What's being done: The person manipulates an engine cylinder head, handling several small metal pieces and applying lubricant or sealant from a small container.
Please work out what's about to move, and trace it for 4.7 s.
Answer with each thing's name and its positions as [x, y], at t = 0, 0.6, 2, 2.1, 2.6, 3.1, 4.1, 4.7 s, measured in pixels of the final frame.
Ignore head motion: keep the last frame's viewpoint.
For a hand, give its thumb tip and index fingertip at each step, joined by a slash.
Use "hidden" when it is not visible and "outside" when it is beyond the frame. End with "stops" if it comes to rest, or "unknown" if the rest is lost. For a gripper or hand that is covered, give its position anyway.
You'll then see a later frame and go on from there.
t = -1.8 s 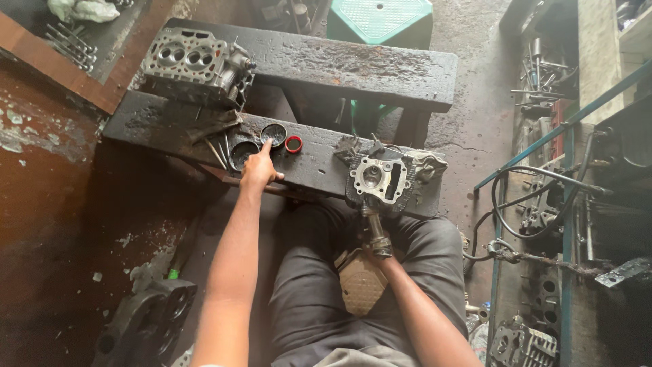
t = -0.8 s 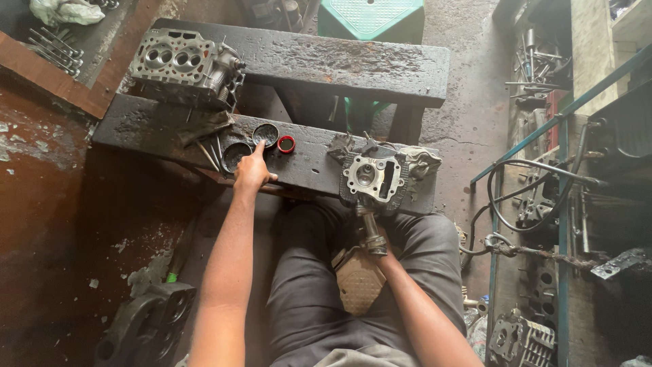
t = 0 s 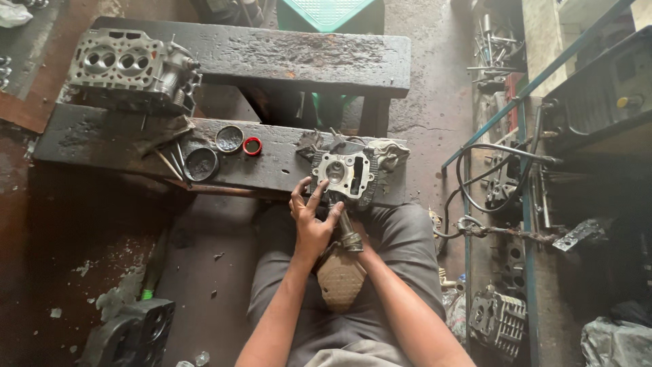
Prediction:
dirty grey rag: [390, 153] [390, 153] [390, 153] [390, 153] [390, 153] [390, 146] [409, 163] [402, 165]
left hand: [343, 207]/[327, 182] [340, 207]/[332, 180] [346, 205]/[324, 177] [347, 205]/[327, 180] [345, 204]/[322, 171] [426, 178]/[425, 139] [403, 181]/[400, 160] [336, 221]/[339, 212]
right hand: [337, 216]/[334, 216] [335, 219]/[334, 218] [338, 218]/[336, 215] [339, 217]/[335, 217] [339, 216]/[333, 222] [387, 181]/[369, 182] [339, 228]/[340, 221] [340, 226]/[343, 219]

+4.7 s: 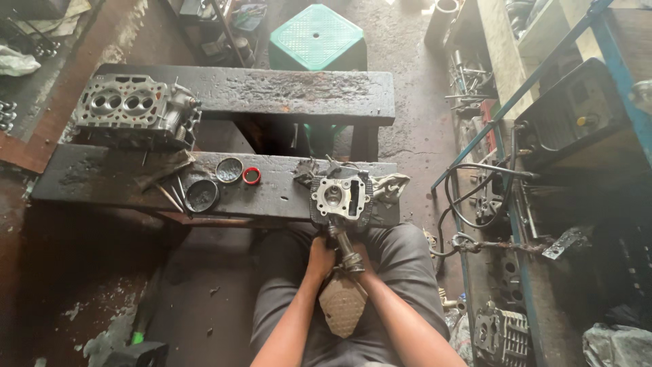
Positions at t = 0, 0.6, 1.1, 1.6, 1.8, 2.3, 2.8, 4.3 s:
right hand: [335, 249]/[338, 242] [341, 258]/[349, 251] [339, 251]/[346, 244] [339, 251]/[345, 243] [340, 253]/[346, 247] [339, 250]/[342, 245] stops

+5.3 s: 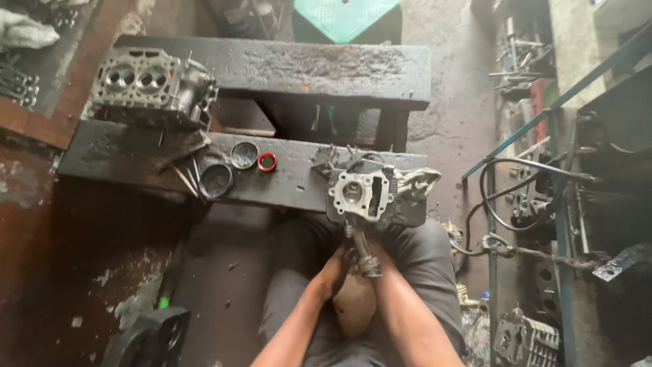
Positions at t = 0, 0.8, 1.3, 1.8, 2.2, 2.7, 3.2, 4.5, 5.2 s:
small engine valve: [352, 194] [349, 200] [351, 201] [347, 205] [348, 207] [349, 204] [351, 203] [353, 199] [355, 199]
left hand: [348, 248]/[355, 237] [343, 249]/[354, 246] [344, 249]/[356, 247] [340, 241]/[351, 240] [341, 246]/[353, 245] [341, 229]/[352, 231] [342, 224]/[353, 230] [340, 222]/[347, 225] [342, 241]/[355, 242]

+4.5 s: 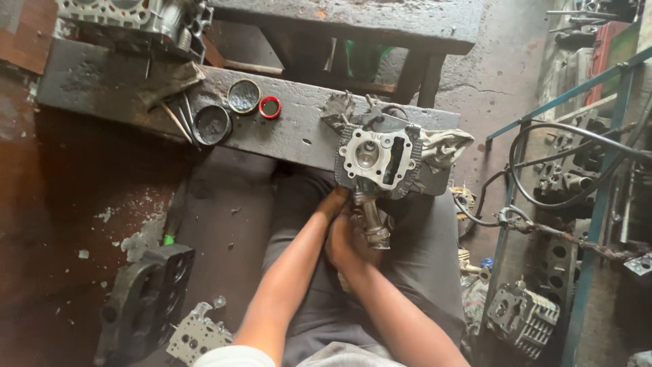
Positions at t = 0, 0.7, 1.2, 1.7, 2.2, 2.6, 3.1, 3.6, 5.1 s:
small engine valve: [367, 157] [368, 158] [371, 161] [370, 159] [372, 157] [374, 161] [375, 155] [376, 148] [363, 154]
left hand: [349, 181]/[356, 183] [349, 201]/[362, 204] [352, 199]/[363, 202] [349, 191]/[359, 193] [351, 191]/[363, 198] [353, 200]/[366, 202] [355, 228]/[359, 219] [269, 138]/[250, 92] [367, 206]/[351, 173]

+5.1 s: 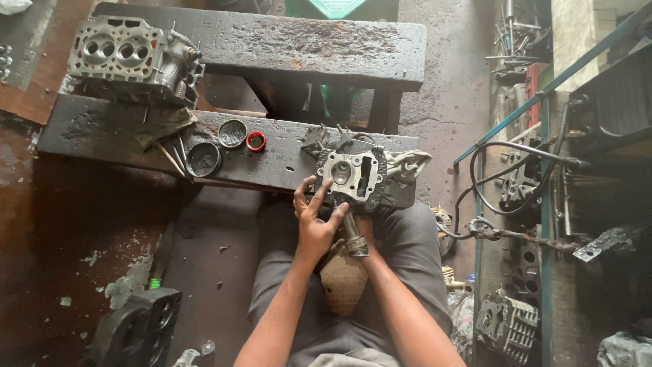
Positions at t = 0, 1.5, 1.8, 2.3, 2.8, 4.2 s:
left hand: [347, 209]/[330, 182] [248, 168]/[233, 138] [246, 167]/[233, 138] [245, 167]/[234, 139] [350, 213]/[326, 177] [340, 208]/[333, 180]

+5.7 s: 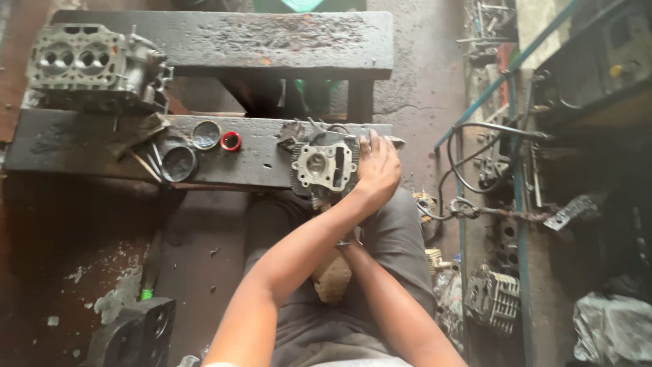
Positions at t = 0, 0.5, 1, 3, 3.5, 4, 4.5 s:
dirty grey rag: [387, 145] [394, 157] stops
left hand: [391, 163]/[386, 136] [388, 171]/[386, 150] [319, 203]/[329, 204] [321, 203]/[335, 208] [325, 202]/[338, 204] [325, 209]/[339, 211] [329, 216]/[341, 214]

